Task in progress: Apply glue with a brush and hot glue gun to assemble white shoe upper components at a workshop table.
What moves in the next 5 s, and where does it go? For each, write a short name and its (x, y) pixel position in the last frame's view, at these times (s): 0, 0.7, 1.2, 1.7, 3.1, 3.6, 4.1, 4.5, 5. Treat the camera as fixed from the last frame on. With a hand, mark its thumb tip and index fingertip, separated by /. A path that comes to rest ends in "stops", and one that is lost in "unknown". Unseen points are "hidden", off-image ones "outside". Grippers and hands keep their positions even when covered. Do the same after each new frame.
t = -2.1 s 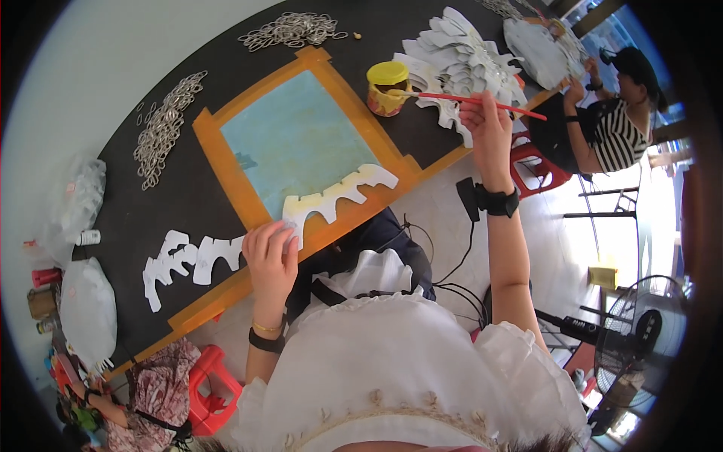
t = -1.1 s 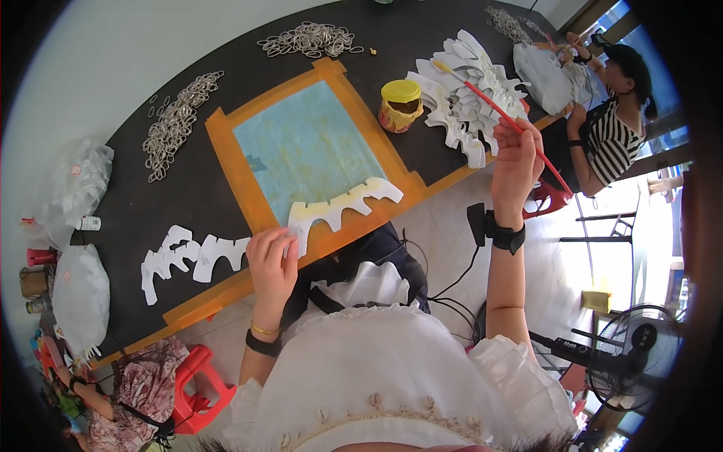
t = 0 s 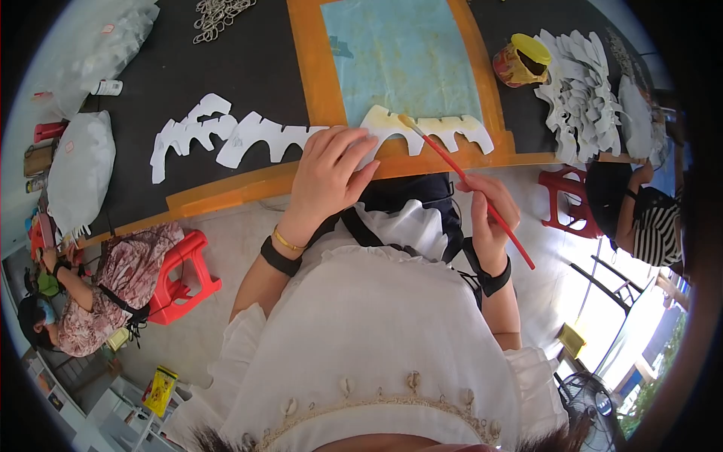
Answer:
red-handled glue brush: (465, 180) (451, 172) (446, 175) (454, 178) (469, 194) (453, 188) (459, 200) (470, 202) (462, 205)
left hand: (372, 162)/(373, 142) (373, 158)/(371, 147) (371, 157)/(367, 150) (371, 157)/(368, 150) (368, 155)/(367, 149) (365, 156)/(366, 149) (367, 155)/(366, 150) (366, 154)/(367, 149) (406, 171)/(414, 152)
right hand: (475, 191)/(468, 181) (456, 178)/(447, 168) (453, 178)/(443, 170) (459, 180)/(448, 174) (473, 201)/(465, 193) (459, 193)/(450, 185) (465, 207)/(456, 200) (474, 208)/(467, 199) (468, 216)/(457, 205)

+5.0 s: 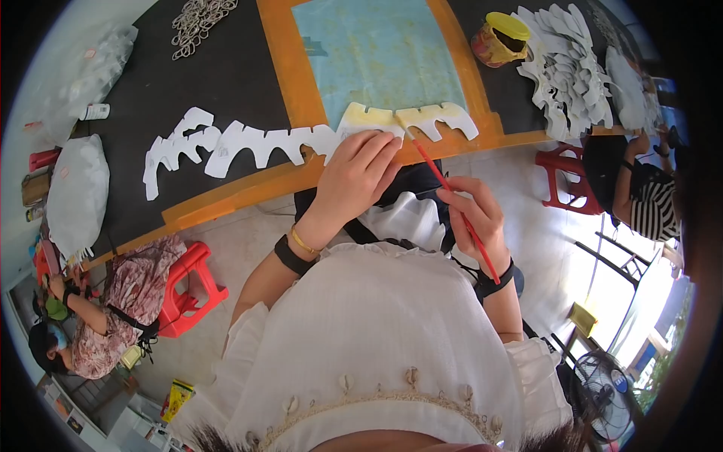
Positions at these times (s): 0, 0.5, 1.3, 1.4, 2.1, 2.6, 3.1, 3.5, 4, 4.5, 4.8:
red-handled glue brush: (452, 193) (470, 187) (476, 187) (475, 188) (496, 175) (510, 169) (502, 171) (511, 169) (557, 155) (581, 102) (581, 83)
left hand: (392, 164)/(397, 145) (391, 162)/(396, 147) (390, 161)/(397, 146) (397, 162)/(406, 146) (432, 172)/(441, 135) (438, 168)/(450, 129) unknown
right hand: (459, 204)/(446, 193) (471, 197)/(460, 189) (481, 197)/(471, 185) (477, 199)/(466, 187) (503, 191)/(496, 176) (522, 177)/(508, 166) (518, 180)/(505, 170) (521, 178)/(509, 168) (579, 183)/(566, 171) (578, 82)/(566, 86) (575, 61)/(564, 72)

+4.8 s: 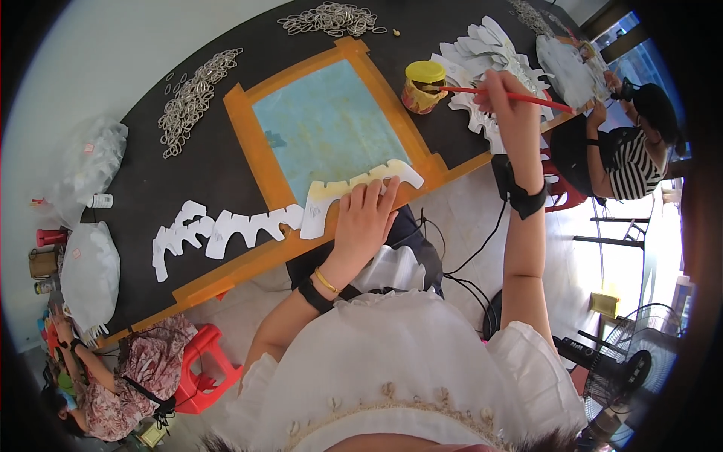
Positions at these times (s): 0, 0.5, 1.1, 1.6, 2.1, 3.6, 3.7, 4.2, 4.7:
red-handled glue brush: (495, 94) (508, 139) (458, 198) (468, 196) (513, 132) (469, 114) stops
white notched shoe upper piece: (356, 184) (356, 184) (356, 184) (356, 184) (356, 184) (357, 194) (357, 194) (279, 93) (288, 102)
left hand: (391, 214)/(397, 179) (391, 213)/(397, 179) (391, 213)/(398, 179) (389, 211)/(395, 177) (387, 215)/(394, 180) (318, 208)/(305, 204) (319, 212)/(305, 211) (252, 115)/(245, 115) (265, 132)/(257, 131)
right hand: (484, 77)/(480, 91) (536, 138)/(518, 143) (472, 194)/(463, 197) (476, 192)/(466, 197) (523, 118)/(503, 125) (428, 175)/(426, 170) (424, 169)/(422, 165) (333, 75)/(338, 76) (337, 41)/(341, 35)

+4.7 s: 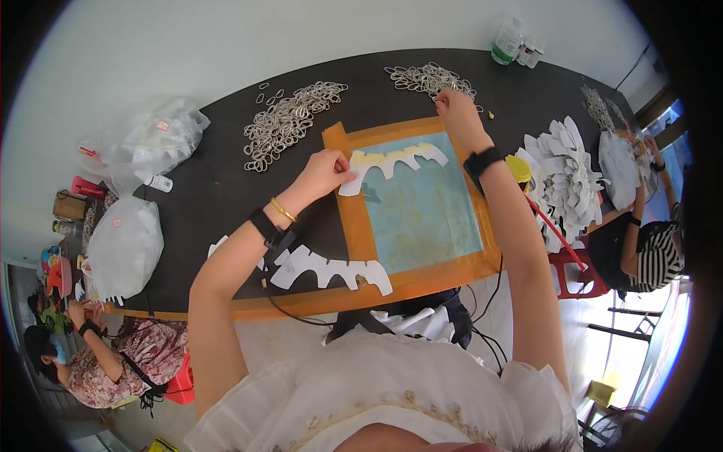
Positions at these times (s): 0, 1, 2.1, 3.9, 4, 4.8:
oval metal ring: hidden (402, 101) (367, 150) (359, 151) stops
oval metal ring: hidden hidden hidden (397, 77) (397, 77) (383, 142)
left hand: (355, 177)/(346, 173) (354, 176)/(354, 170) (356, 178)/(361, 172) (372, 183)/(379, 172) (374, 184)/(381, 172) (380, 185)/(390, 170)
right hand: (439, 108)/(442, 103) (408, 107)/(406, 100) (369, 142)/(368, 141) (418, 76)/(413, 70) (409, 82)/(403, 76) (385, 140)/(382, 137)

